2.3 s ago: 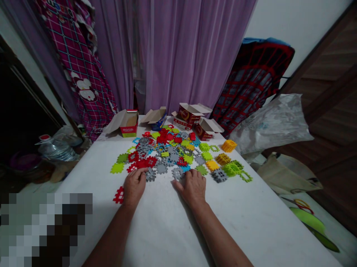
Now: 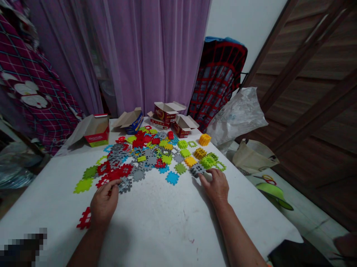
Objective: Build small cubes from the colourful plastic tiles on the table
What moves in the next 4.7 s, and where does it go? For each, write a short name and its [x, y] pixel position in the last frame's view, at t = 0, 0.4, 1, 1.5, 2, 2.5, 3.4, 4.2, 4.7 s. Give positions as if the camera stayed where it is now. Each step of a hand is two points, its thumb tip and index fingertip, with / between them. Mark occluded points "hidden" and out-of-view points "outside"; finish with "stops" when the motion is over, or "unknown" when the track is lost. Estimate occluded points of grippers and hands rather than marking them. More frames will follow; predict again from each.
grey open-frame tile: hidden hidden hidden [149, 182] [150, 184] [167, 181] [197, 168] stops
right hand: [201, 173]/[206, 172] [173, 167]/[172, 168] [134, 158]/[140, 150] [161, 184]/[149, 173] [160, 187]/[155, 177] [173, 187]/[174, 181] [199, 173]/[204, 172] [180, 160]/[180, 162] [137, 154]/[136, 153]

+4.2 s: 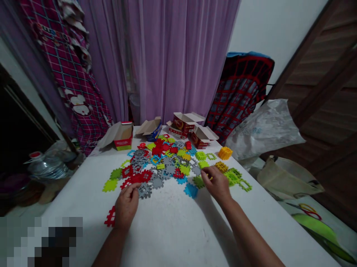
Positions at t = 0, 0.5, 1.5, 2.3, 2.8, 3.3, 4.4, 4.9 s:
grey open-frame tile: hidden hidden hidden [163, 179] [169, 180] [176, 191] [190, 191] [219, 183]
left hand: [136, 189]/[140, 185] [132, 188]/[136, 184] [127, 187]/[131, 183] [128, 186]/[132, 182] [129, 186]/[133, 182] stops
right hand: [202, 172]/[200, 174] [158, 160]/[157, 160] [169, 164]/[164, 161] [163, 180]/[159, 175] [168, 184]/[169, 185] [185, 200]/[186, 194] [193, 197]/[197, 195] [223, 188]/[229, 188]

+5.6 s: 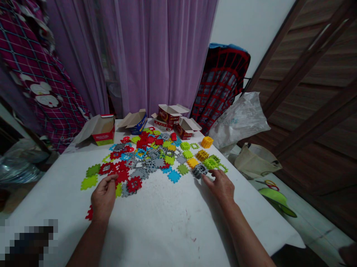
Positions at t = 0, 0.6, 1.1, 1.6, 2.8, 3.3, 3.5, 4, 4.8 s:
grey window-grid tile: hidden hidden hidden [145, 164] [157, 178] [162, 184] [163, 185] [162, 186] [201, 167]
right hand: [203, 175]/[208, 173] [179, 191]/[179, 194] [137, 168]/[138, 165] [148, 160]/[147, 166] [156, 185]/[164, 181] [165, 191]/[169, 183] [162, 191]/[170, 188] [170, 192]/[169, 184] [202, 172]/[207, 171]

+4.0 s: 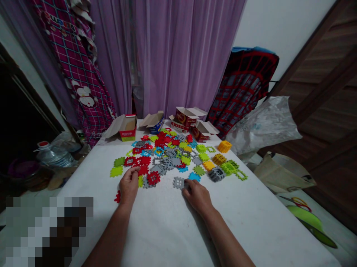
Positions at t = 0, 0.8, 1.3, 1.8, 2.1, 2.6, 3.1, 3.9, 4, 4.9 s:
grey window-grid tile: [178, 182] [218, 170] stops
left hand: [136, 171]/[139, 168] [136, 171]/[138, 168] [136, 171]/[138, 167] [137, 171]/[140, 168] [138, 172]/[142, 169] [141, 172]/[144, 170] [141, 172]/[144, 170] [139, 172]/[143, 169] [140, 172]/[144, 169] [141, 174]/[146, 171]
right hand: [186, 189]/[185, 182] [220, 174]/[224, 174] [220, 176]/[225, 176] [203, 188]/[201, 187] [197, 187]/[195, 186] [194, 180]/[190, 182] [222, 187]/[217, 186] [219, 182]/[215, 182] [219, 183]/[215, 183] [172, 158]/[173, 156]

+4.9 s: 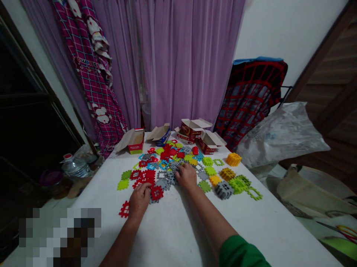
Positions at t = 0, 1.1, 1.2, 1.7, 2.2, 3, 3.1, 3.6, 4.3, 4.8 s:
grey open-frame tile: [175, 168] [183, 192] [182, 192] [180, 195] [181, 195] [185, 196] [196, 192] [225, 186] stops
right hand: [176, 172]/[177, 170] [185, 198]/[190, 195] [182, 198]/[188, 195] [191, 200]/[186, 190] [179, 201]/[186, 197] [190, 203]/[194, 199] [201, 200]/[205, 197] [228, 192]/[233, 192] [224, 196]/[226, 197] [177, 195]/[177, 199]

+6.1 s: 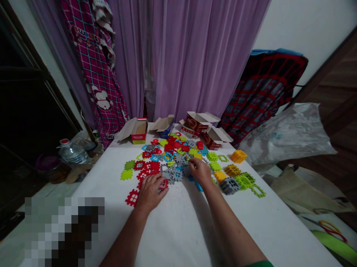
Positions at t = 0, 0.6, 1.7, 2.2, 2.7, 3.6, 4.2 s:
grey patterned tile: [186, 162] [181, 172] [180, 187] [186, 187] [187, 188] [187, 187] [233, 180]
left hand: [165, 187]/[166, 179] [158, 180]/[158, 175] stops
right hand: [190, 163]/[187, 161] [182, 179]/[181, 178] [182, 196]/[184, 185] [187, 192]/[185, 185] [197, 198]/[192, 192] [189, 194]/[193, 192] [236, 188]/[240, 188]

